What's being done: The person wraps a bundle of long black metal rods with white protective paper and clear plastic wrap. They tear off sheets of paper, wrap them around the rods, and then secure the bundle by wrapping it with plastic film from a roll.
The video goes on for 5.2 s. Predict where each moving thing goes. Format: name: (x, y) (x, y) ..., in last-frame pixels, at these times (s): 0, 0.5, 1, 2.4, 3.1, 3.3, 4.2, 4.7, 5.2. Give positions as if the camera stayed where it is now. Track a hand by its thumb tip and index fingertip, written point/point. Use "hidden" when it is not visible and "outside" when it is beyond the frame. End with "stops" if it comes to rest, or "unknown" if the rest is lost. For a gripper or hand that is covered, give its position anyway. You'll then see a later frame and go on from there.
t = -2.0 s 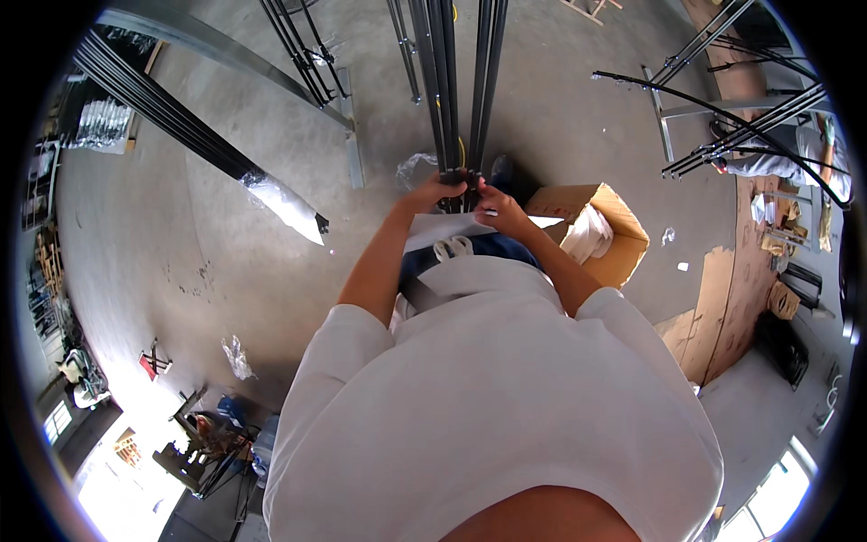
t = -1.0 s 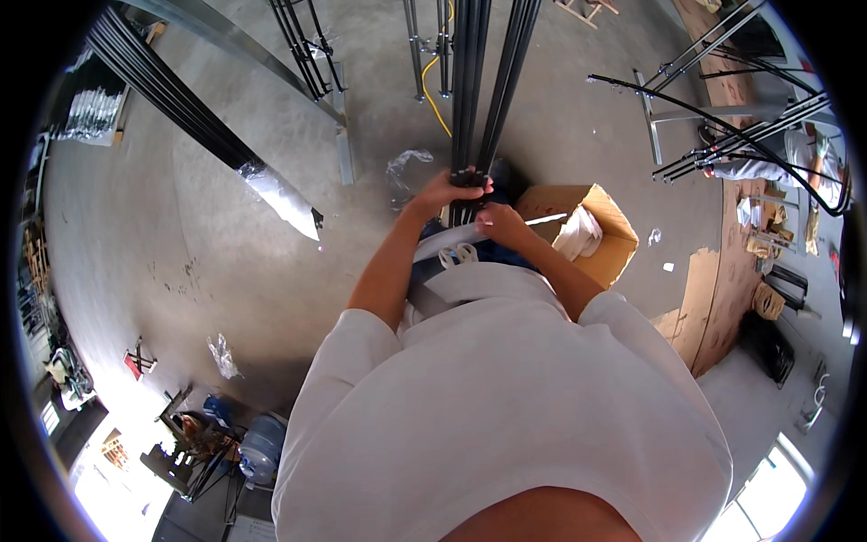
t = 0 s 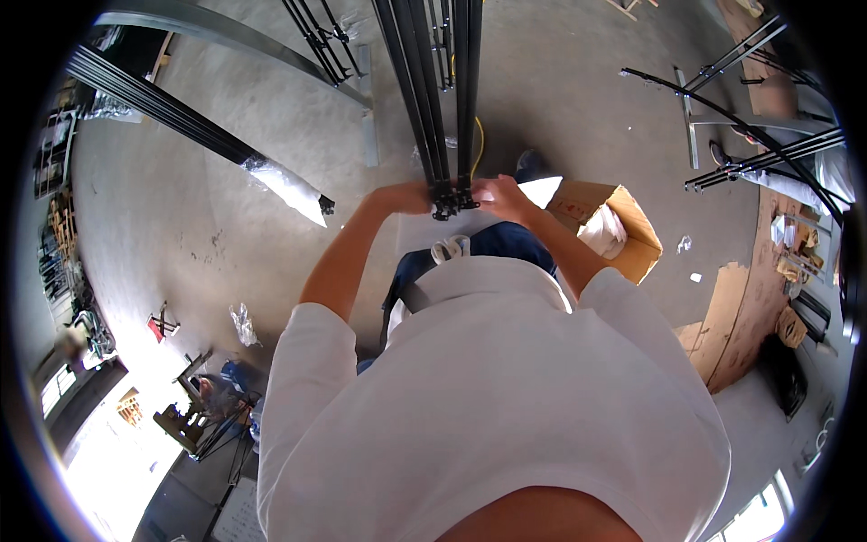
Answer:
bundle of long black metal rods: (431, 88) (432, 96) (432, 98) (421, 71) (410, 63) (415, 66) (425, 74) (442, 75) (442, 82)
white protective paper sheet: (467, 221) (476, 214) (481, 192) (477, 189) (452, 194) (463, 196) (458, 210) (464, 217) (465, 216)
left hand: (435, 213)/(461, 187) (441, 204)/(461, 182) (427, 182)/(436, 164) (423, 170)/(409, 158) (441, 177)/(443, 160) (445, 178)/(449, 162) (456, 195)/(463, 174) (468, 203)/(472, 184) (469, 201)/(468, 185)
right hand: (477, 203)/(476, 196) (478, 186)/(481, 184) (476, 174)/(477, 170) (465, 165)/(463, 165) (475, 168)/(469, 168) (476, 198)/(480, 195) (473, 173)/(466, 155) (422, 127)/(427, 134) (499, 207)/(494, 196)

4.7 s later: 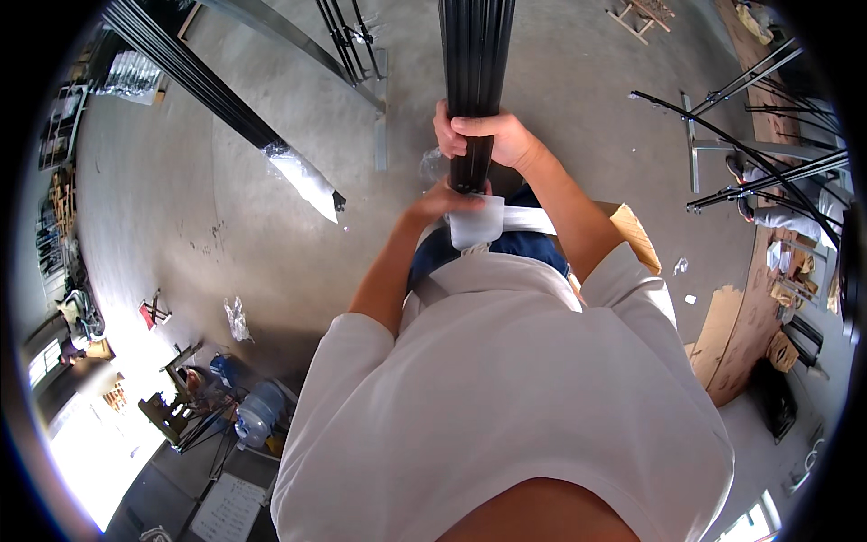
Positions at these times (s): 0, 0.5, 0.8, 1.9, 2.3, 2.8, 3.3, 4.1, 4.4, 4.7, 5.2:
bundle of long black metal rods: (474, 81) (469, 89) (463, 86) (459, 95) (452, 92) (449, 87) (452, 74) (448, 81) (450, 85) (461, 86) (471, 80)
white protective paper sheet: (480, 221) (479, 221) (480, 219) (466, 228) (451, 219) (467, 227) (473, 204) (450, 209) (462, 204) stops
left hand: (485, 208)/(489, 190) (485, 206)/(485, 191) (481, 201)/(479, 187) (464, 200)/(451, 161) (412, 192)/(405, 195) (441, 191)/(445, 193) (467, 205)/(464, 180) (442, 182)/(444, 178) (445, 181)/(444, 178) (451, 177)/(450, 175) (454, 177)/(454, 176)
right hand: (458, 126)/(459, 135) (512, 215)/(507, 204) (510, 197)/(510, 189) (462, 210)/(455, 195) (460, 209)/(452, 190) (455, 204)/(451, 192) (487, 185)/(463, 170) (455, 176)/(450, 173) (491, 187)/(482, 186) (481, 203)/(475, 206) (471, 212)/(466, 213)

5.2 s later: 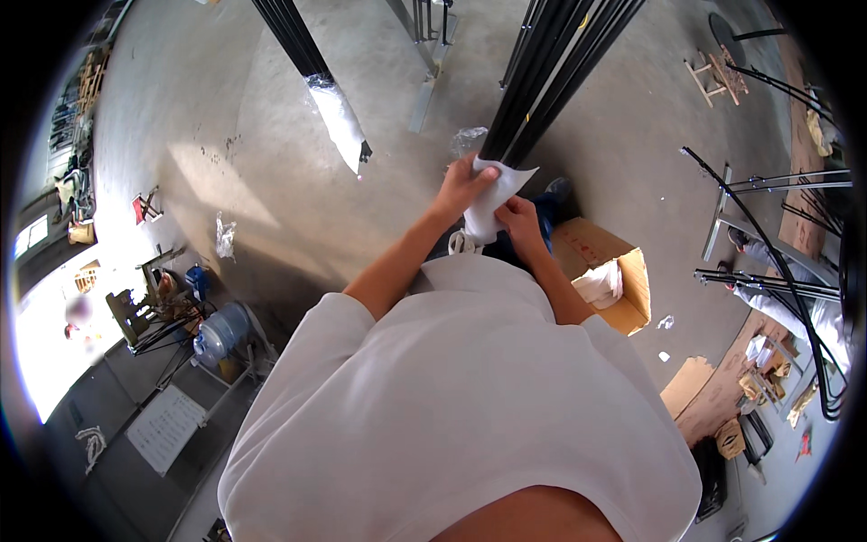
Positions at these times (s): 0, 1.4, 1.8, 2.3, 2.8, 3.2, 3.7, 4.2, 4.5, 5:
bundle of long black metal rods: (542, 79) outside outside outside (571, 31) (559, 81) (551, 103) (582, 138) (613, 142) (649, 116)
white protective paper sheet: (492, 198) (469, 209) (481, 189) (484, 183) (483, 206) (475, 242) (483, 269) (494, 286) (505, 298) (524, 296)
roll of clear plastic film: hidden hidden hidden hidden (530, 217) (523, 224) (523, 244) (531, 265) (533, 272) (540, 284)
left hand: (493, 167)/(492, 165) (480, 190)/(483, 169) (492, 175)/(493, 160) (498, 174)/(499, 154) (502, 174)/(483, 152) (488, 210)/(489, 192) (501, 218)/(496, 218) (491, 207)/(495, 209) (507, 192)/(513, 193) (555, 211)/(568, 211)
right hand: (495, 206)/(490, 205) (506, 151)/(505, 147) unknown

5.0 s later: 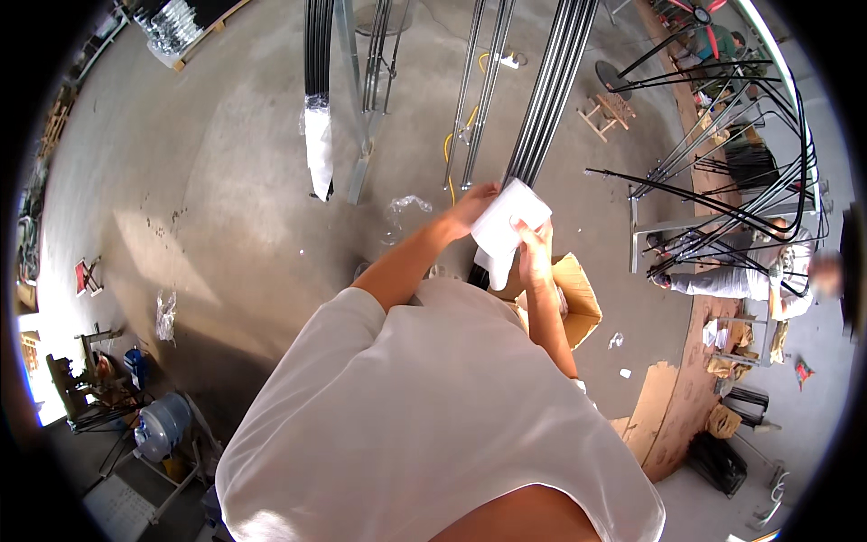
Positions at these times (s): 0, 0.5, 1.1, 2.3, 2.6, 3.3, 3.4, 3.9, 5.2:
bundle of long black metal rods: (550, 98) (548, 88) (532, 101) (514, 95) (510, 90) (540, 69) (536, 67) (521, 76) (518, 94)
white protective paper sheet: (494, 264) (495, 263) (497, 240) (471, 233) (467, 227) (485, 235) stops
roll of clear plastic film: (511, 218) (509, 219) (547, 200) (432, 176) (431, 171) (441, 191) (434, 193) (436, 224) (447, 222)
left hand: (502, 194)/(510, 194) (492, 195)/(501, 208) (488, 194)/(482, 194) (452, 196)/(413, 179) (452, 189)/(413, 177) (454, 193)/(426, 185) (448, 199)/(419, 189) (457, 244)/(422, 208) (461, 237)/(443, 196)
right hand: (512, 220)/(524, 198) (520, 222)/(524, 201) (536, 190)/(549, 177) (494, 159)/(465, 145) (469, 180)/(466, 160) (487, 189)/(488, 193) (485, 186)/(486, 190) (470, 190)/(472, 183) (472, 183)/(472, 182)

